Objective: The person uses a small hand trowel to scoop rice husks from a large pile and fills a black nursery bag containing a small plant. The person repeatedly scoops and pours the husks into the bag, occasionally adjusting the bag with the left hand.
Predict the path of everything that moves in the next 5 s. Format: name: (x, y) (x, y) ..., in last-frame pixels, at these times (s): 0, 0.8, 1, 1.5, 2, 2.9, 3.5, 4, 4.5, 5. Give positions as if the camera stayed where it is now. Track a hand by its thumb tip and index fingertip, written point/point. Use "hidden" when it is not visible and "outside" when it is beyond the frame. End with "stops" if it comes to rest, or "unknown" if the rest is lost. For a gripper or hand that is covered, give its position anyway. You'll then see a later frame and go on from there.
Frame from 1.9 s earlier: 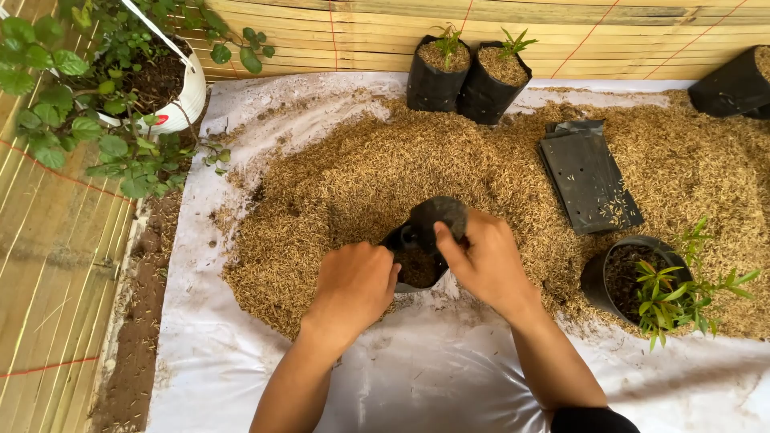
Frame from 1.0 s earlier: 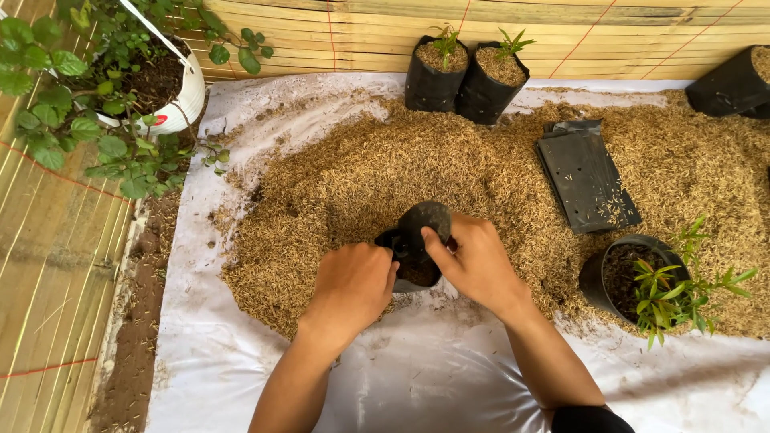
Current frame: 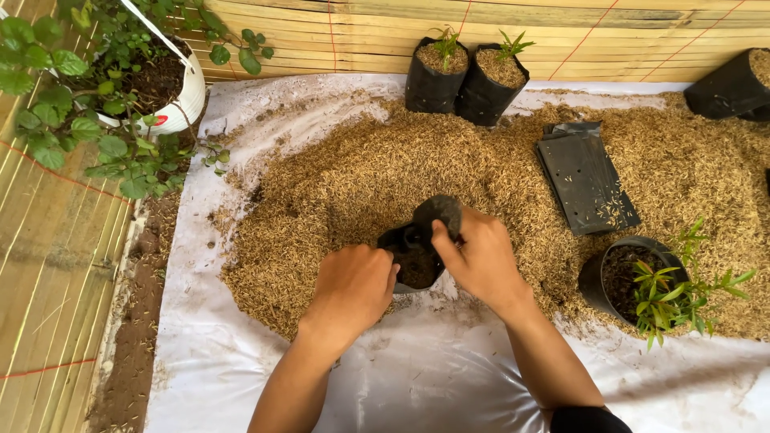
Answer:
black hand trowel: (432, 221) (427, 226) (441, 220) (451, 233) (429, 241) (447, 236) (435, 221) (423, 229) (423, 227) (435, 223)
open black nursery bag: (411, 261) (414, 261) (417, 260) (415, 260) (412, 259) (411, 242) (422, 261) (416, 265) stops
left hand: (390, 274)/(381, 281) (402, 294)/(401, 292) (395, 299)/(396, 298) (382, 291)/(387, 299) (395, 289)/(394, 298) (425, 287)/(420, 296) (408, 261)/(402, 257) (411, 272)/(382, 280) (392, 275)/(379, 283) (395, 274)/(381, 282)
right hand: (429, 223)/(440, 248) (423, 229)/(440, 258) (441, 223)/(459, 253) (451, 238)/(470, 268) (426, 252)/(447, 279) (445, 245)/(464, 273) (440, 225)/(449, 254) (427, 233)/(445, 263) (425, 234)/(443, 262) (435, 226)/(456, 255)

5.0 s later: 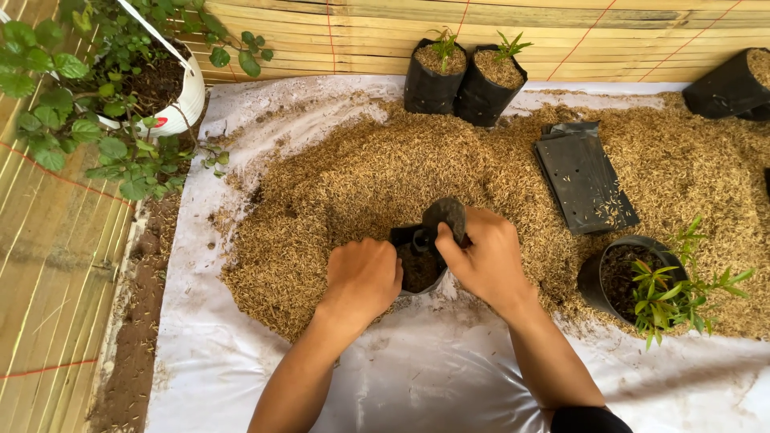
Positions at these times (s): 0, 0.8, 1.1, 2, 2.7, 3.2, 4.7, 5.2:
black hand trowel: (437, 221) (434, 224) (428, 225) (421, 227) (429, 225) (437, 219) (434, 219) (410, 233)
right hand: (436, 225)/(457, 254) (438, 228)/(453, 254) (432, 228)/(447, 258) (422, 234)/(441, 262) (431, 228)/(453, 259) (442, 217)/(460, 252) (440, 220)/(457, 252) (395, 256)/(401, 262)

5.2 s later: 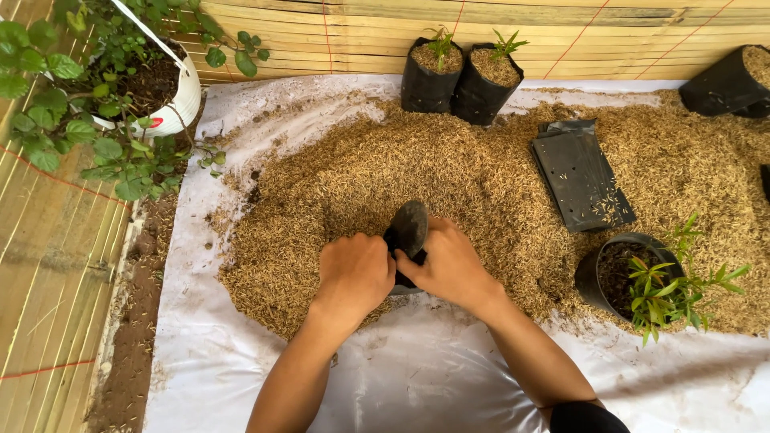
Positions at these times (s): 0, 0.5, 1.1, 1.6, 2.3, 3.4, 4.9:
black hand trowel: (408, 231) (533, 173) (541, 141) (494, 242) (454, 200) (435, 221) (470, 205)
right hand: (393, 254)/(399, 260) (531, 180)/(536, 158) (527, 172)/(540, 146) (516, 259)/(514, 237) (480, 221)/(476, 204) (464, 240)/(461, 227) (499, 227)/(494, 215)

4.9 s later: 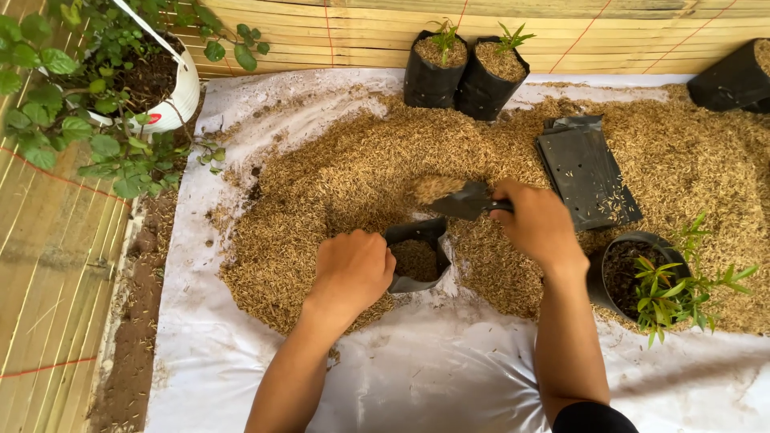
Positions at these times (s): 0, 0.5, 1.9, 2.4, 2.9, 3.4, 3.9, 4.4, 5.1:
black hand trowel: (472, 200) (472, 214) (442, 225) (419, 235) (443, 221) (440, 231) (426, 232) (419, 233) (430, 229)
open black nursery bag: (416, 256) (418, 257) (413, 261) (410, 266) (414, 250) (407, 242) (414, 266) stops
left hand: (387, 261)/(374, 273) (386, 257)/(375, 273) (385, 262)/(373, 274) (384, 263)/(370, 274) (425, 285)/(407, 277) (431, 284)/(425, 289) (389, 270)/(384, 278) (383, 272)/(381, 274) (393, 258)/(382, 264)
right hand: (501, 222)/(497, 210) (511, 222)/(505, 206) (436, 232)/(434, 242) (410, 244)/(409, 252) (433, 227)/(449, 250) (430, 242)/(453, 259) (412, 239)/(425, 260) (410, 243)/(423, 260) (418, 233)/(431, 256)

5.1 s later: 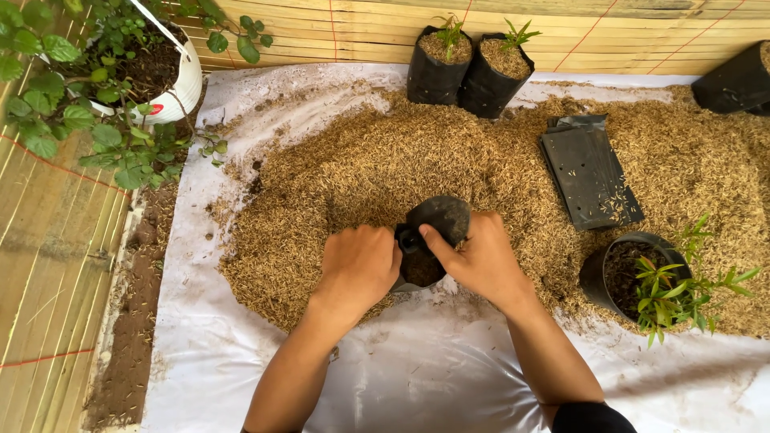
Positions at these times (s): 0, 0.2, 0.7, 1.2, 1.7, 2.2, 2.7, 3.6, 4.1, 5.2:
black hand trowel: (433, 224) (433, 224) (442, 220) (454, 219) (440, 229) (445, 222) (429, 232) (430, 219) (427, 224) (422, 226)
left hand: (394, 252)/(383, 259) (393, 255)/(383, 258) (413, 248)/(390, 229) (404, 228)/(391, 224) (409, 245)/(395, 240) (416, 287)/(403, 256) (404, 290)/(403, 261) (396, 275)/(393, 248) (397, 289)/(402, 261) (390, 291)/(391, 270)
right hand: (420, 228)/(433, 251) (421, 229)/(438, 253) (431, 225)/(453, 249) (446, 223)/(472, 251) (428, 236)/(443, 257) (434, 228)/(455, 250) (422, 238)/(434, 257) (426, 224)/(431, 235) (433, 232)/(431, 236) (414, 230)/(428, 244)

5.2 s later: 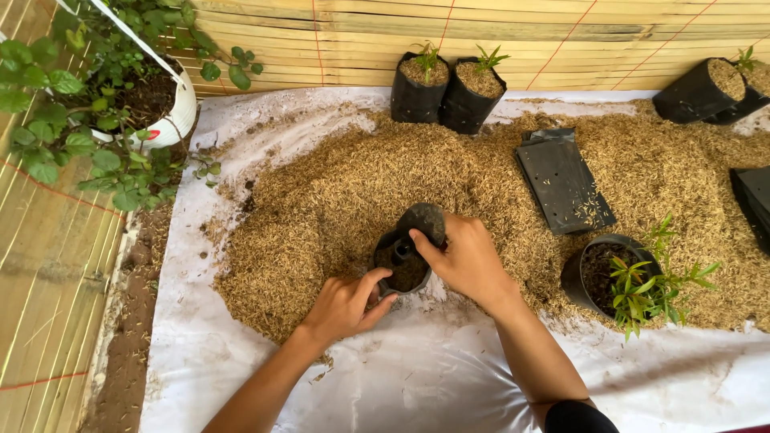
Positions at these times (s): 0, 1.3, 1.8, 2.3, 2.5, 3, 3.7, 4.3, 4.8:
black hand trowel: (417, 229) (424, 224) (434, 233) (433, 225) (434, 224) (418, 232) (418, 238) (425, 229) (421, 225)
left hand: (389, 296)/(389, 275) (408, 301)/(411, 288) (413, 293)/(431, 284) (405, 299)/(399, 274) (395, 295)/(394, 270) (383, 289)/(391, 271) (384, 287)/(393, 284) (379, 287)/(388, 284) (378, 288)/(388, 284)
right hand: (410, 233)/(423, 246) (413, 226)/(432, 250) (425, 240)/(444, 260) (425, 230)/(442, 251) (427, 230)/(441, 249) (407, 233)/(421, 252) (408, 244)/(430, 263) (415, 233)/(439, 257) (411, 227)/(419, 243)

